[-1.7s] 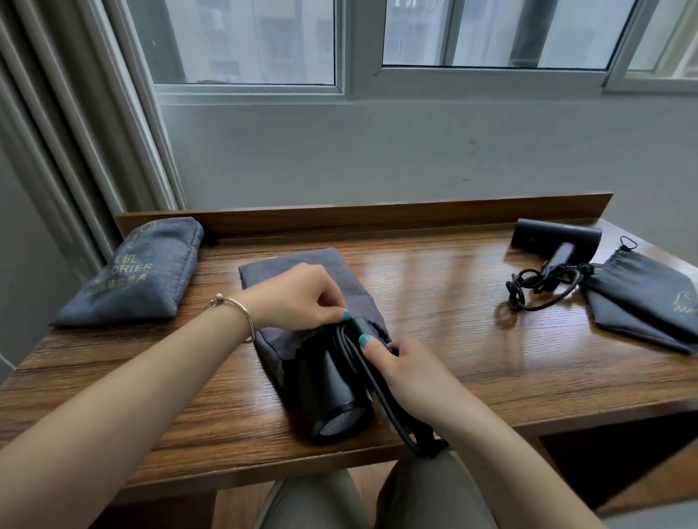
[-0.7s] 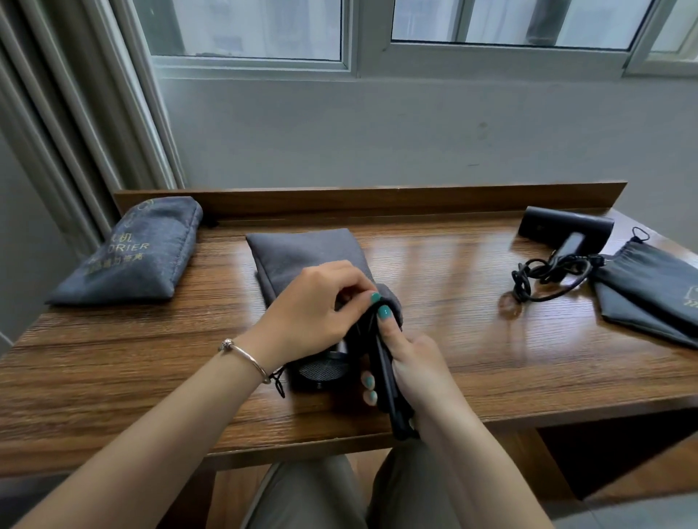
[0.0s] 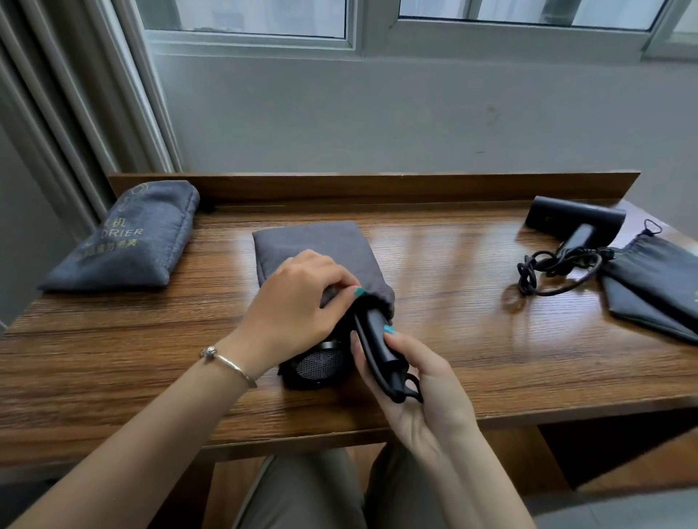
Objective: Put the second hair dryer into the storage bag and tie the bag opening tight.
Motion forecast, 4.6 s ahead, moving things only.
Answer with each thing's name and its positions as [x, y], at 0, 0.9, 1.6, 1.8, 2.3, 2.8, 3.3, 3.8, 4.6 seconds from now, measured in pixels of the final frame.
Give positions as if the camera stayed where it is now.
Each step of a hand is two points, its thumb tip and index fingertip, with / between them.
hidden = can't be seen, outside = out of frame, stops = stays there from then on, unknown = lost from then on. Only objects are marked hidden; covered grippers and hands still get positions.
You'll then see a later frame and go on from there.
black folding hair dryer: [365, 347] [374, 371] [374, 341] hidden hidden hidden hidden hidden hidden
gray drawstring storage bag: [322, 262] [339, 274] [339, 288] [346, 267] [329, 213] [333, 192] [330, 264] stops
left hand: [358, 289]/[356, 292] [371, 336]/[376, 316] [294, 330]/[311, 290] [253, 210]/[276, 180] [247, 81]/[274, 75] [265, 207]/[286, 193] [294, 327]/[301, 298] [228, 338]/[235, 337] [298, 312]/[307, 296]
right hand: [377, 341]/[363, 331] [374, 325]/[372, 316] [422, 324]/[410, 309] [466, 212]/[441, 180] [434, 72]/[412, 56] [421, 209]/[403, 198] [418, 318]/[406, 296] [469, 319]/[468, 319] [395, 312]/[395, 317]

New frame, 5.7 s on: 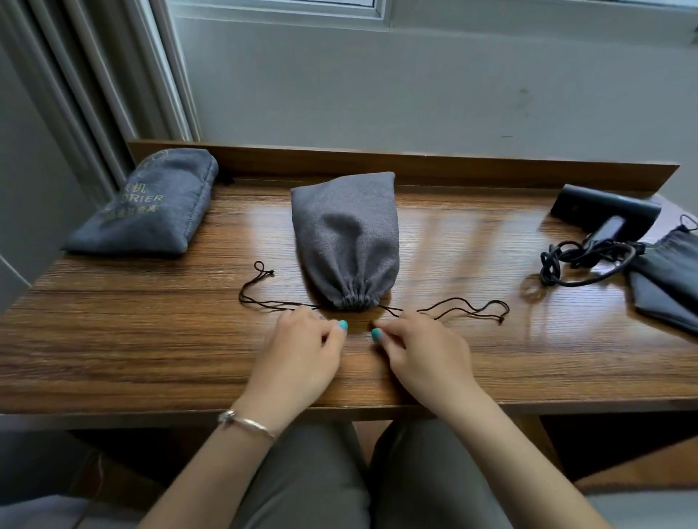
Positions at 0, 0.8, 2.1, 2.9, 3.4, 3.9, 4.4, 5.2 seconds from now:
gray drawstring storage bag: [348, 238] [346, 225] stops
left hand: [342, 321]/[339, 346] [350, 270]/[353, 264] [358, 278]/[371, 271] [344, 274]/[371, 284] [359, 281]/[379, 271] [353, 265]/[370, 260] [361, 264]/[373, 288] [367, 264]/[377, 258]
right hand: [374, 326]/[371, 321] [392, 263]/[387, 263] [362, 278]/[368, 270] [348, 283]/[384, 277] [366, 287]/[363, 290] [376, 307]/[364, 305] [374, 298]/[365, 294] [385, 276]/[374, 259]

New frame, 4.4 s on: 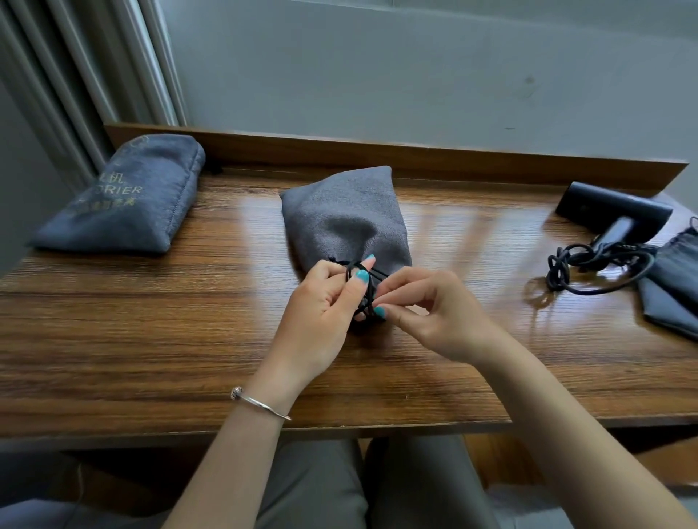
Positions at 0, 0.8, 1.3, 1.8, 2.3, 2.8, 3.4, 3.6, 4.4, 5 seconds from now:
gray drawstring storage bag: [347, 225] [345, 228] [345, 233] [347, 241] [349, 243] stops
left hand: [362, 271]/[375, 300] [370, 273]/[380, 264] [346, 287]/[361, 271] [338, 293]/[343, 266] [316, 288]/[341, 295] [259, 300]/[282, 311] [222, 290]/[203, 289] [342, 342]/[320, 322] [324, 312]/[314, 335] [342, 292]/[342, 312]
right hand: [375, 307]/[365, 303] [387, 284]/[377, 266] [373, 306]/[392, 265] [391, 319]/[397, 285] [452, 288]/[449, 303] [481, 287]/[485, 292] [465, 289]/[495, 300] [369, 336]/[394, 319] [382, 326]/[390, 326] [341, 330]/[346, 326]

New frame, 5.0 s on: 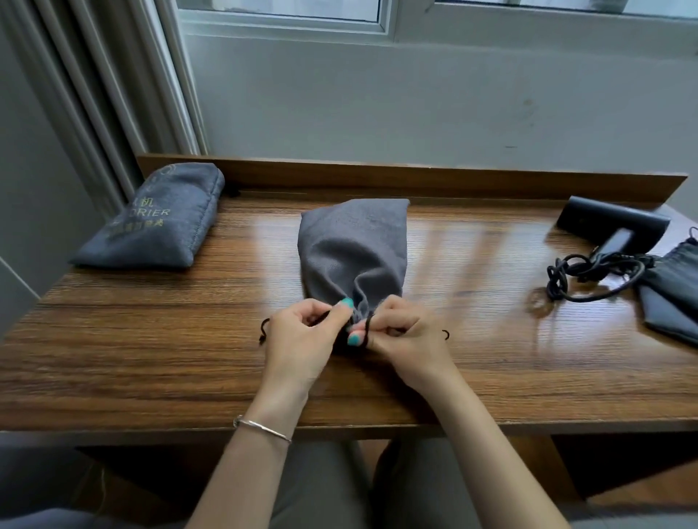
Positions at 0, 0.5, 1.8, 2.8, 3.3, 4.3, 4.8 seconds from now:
left hand: [348, 301]/[348, 319] [360, 317]/[377, 321] [370, 324]/[382, 311] [316, 323]/[330, 319] [358, 323]/[352, 339] [343, 296]/[338, 314] [341, 310]/[345, 318]
right hand: [347, 336]/[352, 331] [350, 325]/[358, 329] [377, 334]/[375, 331] [389, 322]/[403, 327] [398, 315]/[405, 317] [403, 312]/[404, 318] [388, 308]/[396, 305]

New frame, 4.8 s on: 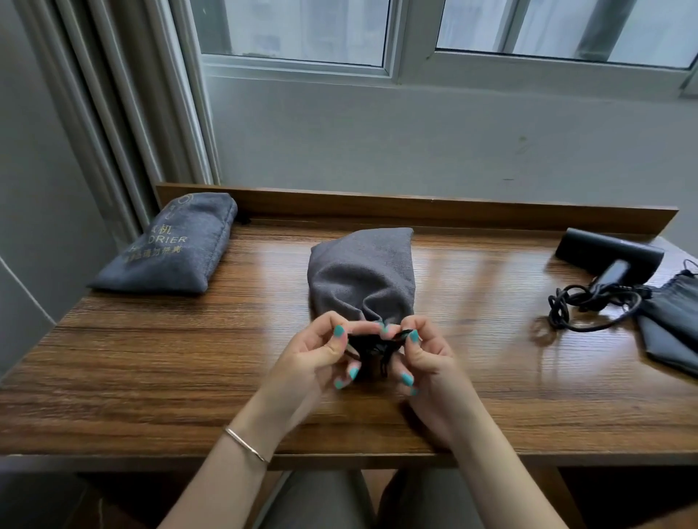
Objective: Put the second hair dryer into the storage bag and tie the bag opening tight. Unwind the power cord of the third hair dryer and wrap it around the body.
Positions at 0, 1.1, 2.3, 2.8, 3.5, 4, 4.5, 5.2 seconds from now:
gray drawstring storage bag: [363, 284] [361, 249] [285, 259] [280, 254] [267, 248] stops
black hair dryer with tangled cord: [612, 272] [612, 272] [612, 272] [612, 272] [612, 272] [612, 272] [592, 274] [495, 297]
left hand: [353, 337]/[357, 345] [315, 201]/[329, 195] [288, 232]/[290, 223] [276, 225]/[281, 217] [395, 311]/[390, 297] [593, 288]/[583, 275] [515, 309]/[543, 286] [307, 316]/[330, 285]
right hand: [398, 336]/[405, 333] [391, 214]/[373, 199] [294, 243]/[294, 240] [281, 239]/[293, 229] [413, 324]/[413, 308] [675, 312]/[693, 290] [568, 307]/[555, 290] [392, 330]/[356, 300]

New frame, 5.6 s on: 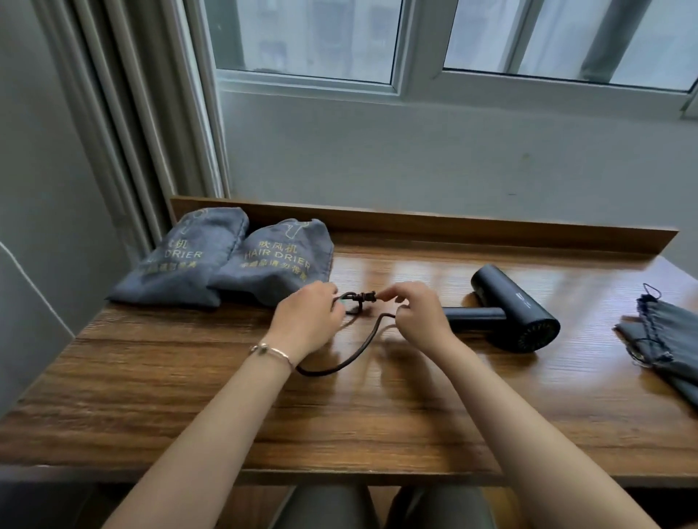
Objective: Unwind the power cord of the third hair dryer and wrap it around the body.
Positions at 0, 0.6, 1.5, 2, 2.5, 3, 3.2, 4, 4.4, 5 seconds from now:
black hair dryer with tangled cord: [493, 316] [502, 332] [507, 331] [508, 330] [505, 330] [512, 328] stops
left hand: [339, 296]/[337, 294] [361, 284]/[357, 273] [356, 274]/[355, 266] [351, 275]/[361, 263] [354, 277]/[365, 268] [322, 261]/[329, 258] [347, 272]/[348, 267] [362, 280]/[363, 280] [351, 279]/[353, 263] [360, 279]/[366, 270]
right hand: [406, 312]/[376, 296] [381, 277]/[392, 260] [372, 285]/[384, 271] [370, 285]/[382, 273] [375, 286]/[380, 271] [375, 274]/[383, 252] [365, 285]/[369, 253] [381, 277]/[387, 268] [399, 270]/[388, 260] [415, 260]/[415, 260]

